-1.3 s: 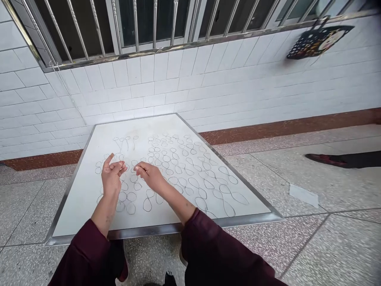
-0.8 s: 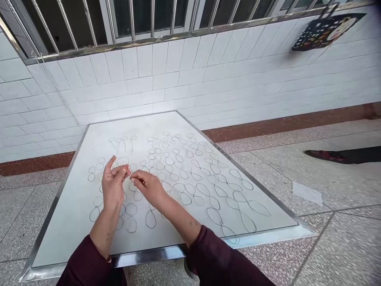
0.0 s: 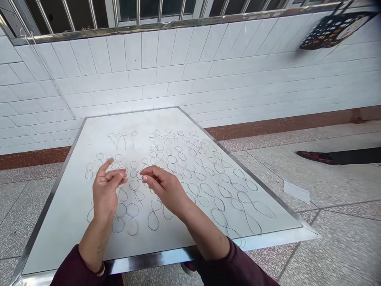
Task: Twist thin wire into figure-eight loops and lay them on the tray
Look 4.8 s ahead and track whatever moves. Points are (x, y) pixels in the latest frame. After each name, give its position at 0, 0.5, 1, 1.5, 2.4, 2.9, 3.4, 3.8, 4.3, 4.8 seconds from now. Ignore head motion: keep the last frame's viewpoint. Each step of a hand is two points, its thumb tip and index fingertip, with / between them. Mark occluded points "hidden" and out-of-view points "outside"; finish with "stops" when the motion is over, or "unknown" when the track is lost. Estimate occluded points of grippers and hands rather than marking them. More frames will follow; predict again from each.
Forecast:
thin wire loop: (133, 172) (148, 175) (149, 177) (149, 177) (146, 177) (144, 180) (145, 179) (146, 180) (154, 186) (160, 191)
left hand: (122, 170)/(112, 160) (142, 178)/(139, 167) (147, 183)/(139, 168) (149, 185)/(142, 169) (147, 181)/(140, 168) (146, 181)/(139, 167) (147, 182)/(140, 168) (148, 183)/(142, 169) (155, 192)/(146, 171) (156, 194)/(151, 178)
right hand: (144, 176)/(142, 177) (152, 169)/(151, 173) (148, 171)/(147, 176) (149, 170)/(147, 175) (146, 175)/(143, 178) (144, 177)/(141, 177) (145, 179)/(146, 183) (144, 181)/(148, 185) (154, 172)/(155, 175) (180, 154)/(180, 156)

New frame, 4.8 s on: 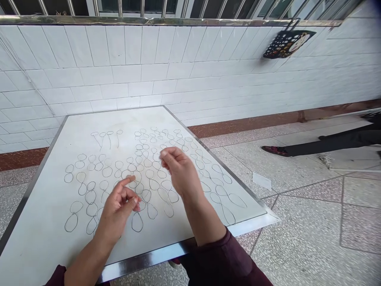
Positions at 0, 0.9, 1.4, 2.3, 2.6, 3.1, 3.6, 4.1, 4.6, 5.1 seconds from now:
thin wire loop: (142, 191) (122, 179) (105, 178) (101, 165) (88, 145) (88, 142) (83, 142) stops
thin wire loop: (74, 215) (74, 215) (74, 215) (74, 215) (74, 215) (74, 215) (74, 215) (74, 215) (74, 215) (66, 224)
left hand: (138, 194)/(135, 177) (124, 184)/(120, 169) (105, 176)/(97, 166) (52, 170)/(47, 164) (56, 172)/(52, 167) (55, 171)/(52, 166) (53, 171)/(51, 165) (53, 172)/(45, 164) (68, 213)/(63, 202) (63, 222)/(63, 206)
right hand: (162, 151)/(163, 154) (125, 179)/(125, 178) (117, 197)/(120, 201) (108, 168)/(108, 172) (92, 150)/(93, 151) (87, 146)/(90, 147) (89, 146)/(89, 149) (121, 250)/(122, 258) (113, 284)/(116, 285) outside

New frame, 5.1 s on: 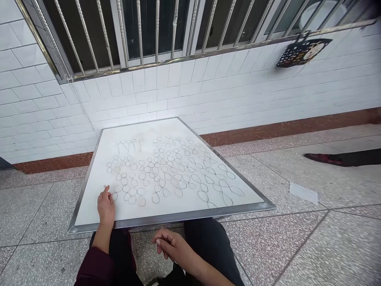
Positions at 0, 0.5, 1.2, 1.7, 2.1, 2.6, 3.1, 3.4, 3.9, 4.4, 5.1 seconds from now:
thin wire loop: (114, 195) (113, 196) (192, 216) (163, 228) (143, 223) (134, 219) (142, 215) (145, 217) (146, 220) (151, 232) (157, 241)
left hand: (110, 195)/(110, 186) (114, 195)/(108, 184) (188, 218)/(179, 196) (157, 230)/(150, 207) (142, 229)/(136, 206) (135, 225)/(130, 206) (143, 220)/(139, 204) (144, 223)/(142, 208) (147, 226)/(139, 205) (150, 237)/(148, 217) (149, 247)/(149, 220)
right hand: (154, 239)/(154, 243) (175, 244)/(175, 248) (204, 219)/(195, 217) (175, 223)/(169, 222) (149, 219)/(145, 218) (138, 217)/(138, 216) (146, 215)/(144, 215) (149, 218)/(143, 215) (155, 218)/(150, 218) (170, 231)/(159, 226) (177, 243)/(165, 244)

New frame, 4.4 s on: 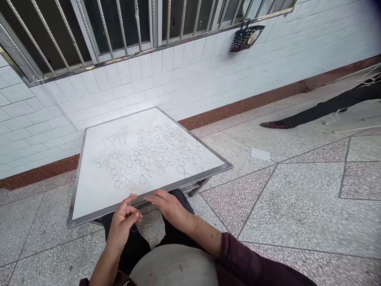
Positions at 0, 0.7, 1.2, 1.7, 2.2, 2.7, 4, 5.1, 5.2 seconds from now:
thin wire loop: (139, 205) (144, 210) (143, 215) (146, 217) (143, 200) (140, 199) (130, 196) stops
left hand: (138, 208)/(136, 196) (138, 217)/(138, 198) (143, 221)/(143, 200) (141, 229)/(152, 206) (137, 202)/(132, 179) (141, 201)/(134, 189) (134, 202)/(128, 189) (136, 202)/(128, 188) (137, 203)/(130, 189)
right hand: (154, 201)/(145, 200) (159, 207)/(151, 212) (152, 214)/(142, 221) (152, 224)/(146, 228) (155, 208)/(150, 205) (152, 209)/(145, 204) (148, 215)/(138, 210) (144, 213)/(141, 212) (144, 213)/(141, 212)

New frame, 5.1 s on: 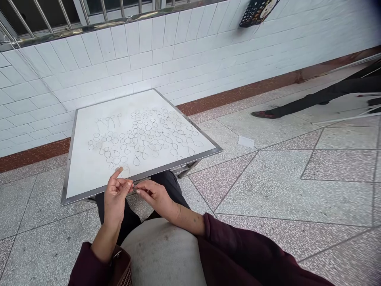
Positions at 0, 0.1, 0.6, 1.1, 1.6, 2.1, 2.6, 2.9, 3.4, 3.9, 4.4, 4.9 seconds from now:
thin wire loop: (124, 175) (124, 175) (124, 173) (124, 172) (122, 172) (122, 170) (118, 170) (119, 170) (118, 170) (115, 171) (111, 176) (114, 179)
left hand: (130, 180)/(122, 168) (132, 181)/(124, 168) (131, 180)/(124, 168) (132, 180)/(127, 170) (128, 179)/(120, 168) (133, 181)/(128, 171) (131, 182)/(125, 171) (132, 183)/(127, 172) (131, 183)/(125, 173) (128, 182)/(122, 173) (125, 181)/(119, 173) (128, 182)/(126, 177)

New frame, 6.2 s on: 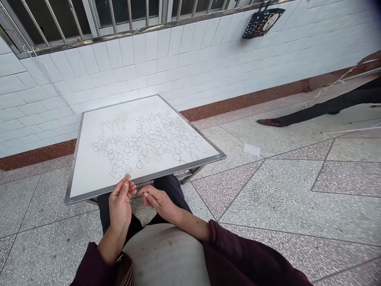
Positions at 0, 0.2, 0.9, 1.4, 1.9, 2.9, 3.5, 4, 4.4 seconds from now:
thin wire loop: (119, 176) (116, 181) (121, 175) (129, 174) (137, 177) (133, 186) (132, 186) (131, 185) (134, 186)
left hand: (127, 181)/(128, 178) (127, 181)/(129, 179) (128, 182)/(126, 175) (135, 185)/(134, 180) (141, 190)/(142, 188) (133, 190)/(130, 181) (133, 188)/(130, 180) (132, 188)/(127, 179) (134, 189)/(132, 182)
right hand: (144, 193)/(139, 195) (144, 195)/(139, 198) (144, 195)/(142, 202) (144, 192)/(140, 197) (141, 177)/(138, 175) (134, 191)/(137, 192) (136, 189)/(136, 191) (136, 187)/(134, 190) (137, 184)/(138, 189)

